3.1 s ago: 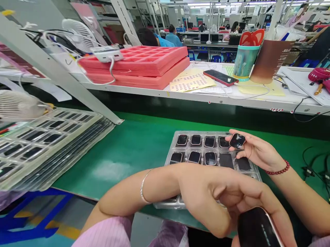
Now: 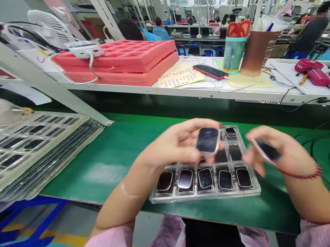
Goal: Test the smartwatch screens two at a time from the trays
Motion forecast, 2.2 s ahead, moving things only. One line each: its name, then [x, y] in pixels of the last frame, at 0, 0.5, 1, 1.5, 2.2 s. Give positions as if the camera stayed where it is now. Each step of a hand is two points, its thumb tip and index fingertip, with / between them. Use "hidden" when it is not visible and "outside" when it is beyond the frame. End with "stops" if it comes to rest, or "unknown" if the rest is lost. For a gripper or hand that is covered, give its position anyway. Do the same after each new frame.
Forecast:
square smartwatch with black screen: [208, 141] [212, 137] [211, 136] [212, 134] [219, 138]
square smartwatch with black screen: [267, 150] [227, 137] [226, 139] [224, 134] [224, 137]
left hand: [206, 160]/[216, 130] [216, 142]/[220, 133] [211, 142]/[217, 133] [214, 135]/[217, 122] [221, 141]/[218, 127]
right hand: [250, 150]/[240, 135] [225, 140]/[221, 132] [226, 143]/[220, 133] [226, 137]/[220, 123] [225, 143]/[221, 131]

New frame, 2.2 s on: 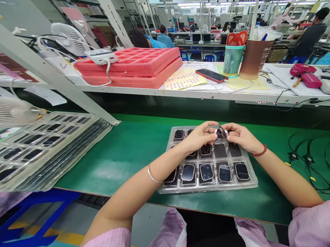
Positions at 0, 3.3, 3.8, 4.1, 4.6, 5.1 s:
square smartwatch with black screen: [219, 133] hidden [218, 149] stops
square smartwatch with black screen: [224, 133] [231, 153] stops
square smartwatch with black screen: [171, 176] [171, 176] [171, 176] [171, 176] [168, 180] [192, 132]
square smartwatch with black screen: [188, 172] hidden hidden hidden [193, 159] [205, 131]
right hand: [225, 139]/[221, 129] [184, 169]/[188, 167] [187, 168]/[191, 168] unknown

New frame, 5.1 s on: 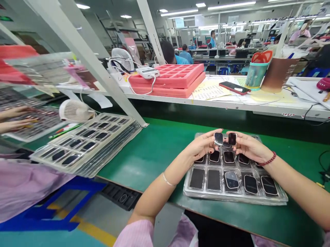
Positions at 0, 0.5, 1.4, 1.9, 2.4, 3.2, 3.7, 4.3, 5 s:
left hand: [219, 138]/[222, 131] [222, 139]/[226, 129] [223, 140]/[224, 136] [224, 141]/[225, 137] [226, 142]/[226, 138] [220, 144]/[223, 135] [222, 136]/[225, 135] [221, 143]/[225, 133] [222, 141]/[226, 138]
right hand: [234, 140]/[228, 134] [235, 137]/[229, 129] [231, 141]/[229, 137] [230, 142]/[227, 139] [229, 142]/[227, 140] [231, 146]/[226, 138] [233, 139]/[226, 137] [231, 145]/[228, 135] [232, 142]/[228, 139]

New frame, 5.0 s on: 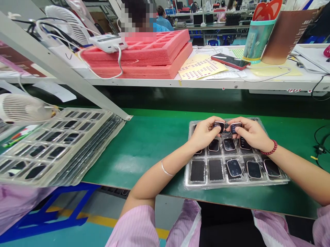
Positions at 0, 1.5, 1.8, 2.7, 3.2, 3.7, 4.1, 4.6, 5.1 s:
left hand: [221, 128]/[225, 124] [219, 130]/[222, 120] [219, 130]/[222, 118] [221, 132]/[223, 119] [222, 129]/[223, 118] [225, 127]/[223, 124] [223, 120]/[224, 123] [221, 129]/[223, 122] [224, 130]/[223, 123]

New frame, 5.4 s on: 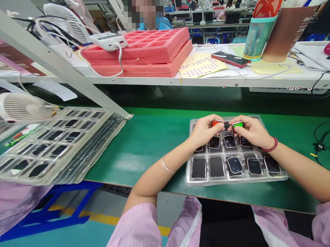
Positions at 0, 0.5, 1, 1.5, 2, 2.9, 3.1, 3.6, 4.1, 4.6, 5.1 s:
square smartwatch with black screen: [218, 125] [218, 125] [218, 123] [219, 121] [219, 122] [219, 122] [218, 121] [218, 122] [218, 116] [219, 118] [221, 123]
square smartwatch with black screen: [238, 127] [240, 127] [238, 123] [236, 123] [237, 123] [237, 123] [236, 123] [235, 122] [238, 116] [237, 119] [237, 125]
left hand: [227, 124]/[224, 124] [225, 121]/[224, 121] [222, 128]/[224, 119] [222, 129]/[224, 115] [223, 129]/[225, 116] [222, 126]/[225, 117] [221, 128]/[224, 116] [221, 130]/[223, 115] [224, 120]/[223, 113] [224, 125]/[222, 114] [224, 128]/[226, 118]
right hand: [232, 129]/[229, 125] [232, 129]/[231, 127] [233, 130]/[230, 118] [234, 130]/[230, 118] [233, 131]/[230, 118] [234, 130]/[230, 119] [235, 130]/[230, 119] [234, 131]/[229, 115] [239, 118]/[232, 114] [237, 124]/[231, 116] [233, 131]/[230, 123]

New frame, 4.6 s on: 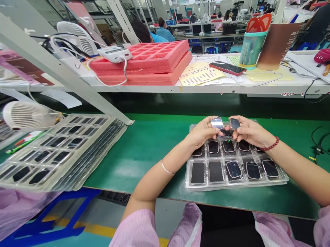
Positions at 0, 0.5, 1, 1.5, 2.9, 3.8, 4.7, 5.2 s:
square smartwatch with black screen: [217, 123] [219, 128] [220, 130] [219, 129] [218, 127] [210, 141] [217, 130] [209, 136]
square smartwatch with black screen: [235, 123] [235, 130] [235, 130] [236, 130] [235, 131] [236, 197] [240, 135] [249, 137]
left hand: [222, 130]/[220, 119] [222, 132]/[224, 123] [222, 135]/[225, 125] [222, 135]/[224, 124] [217, 137]/[221, 123] [210, 156]/[217, 135] [222, 138]/[223, 126] unknown
right hand: [235, 129]/[229, 121] [231, 135]/[228, 128] [231, 136]/[228, 129] [232, 135]/[229, 128] [232, 137]/[228, 130] [245, 206]/[221, 184] [237, 140]/[230, 128] unknown

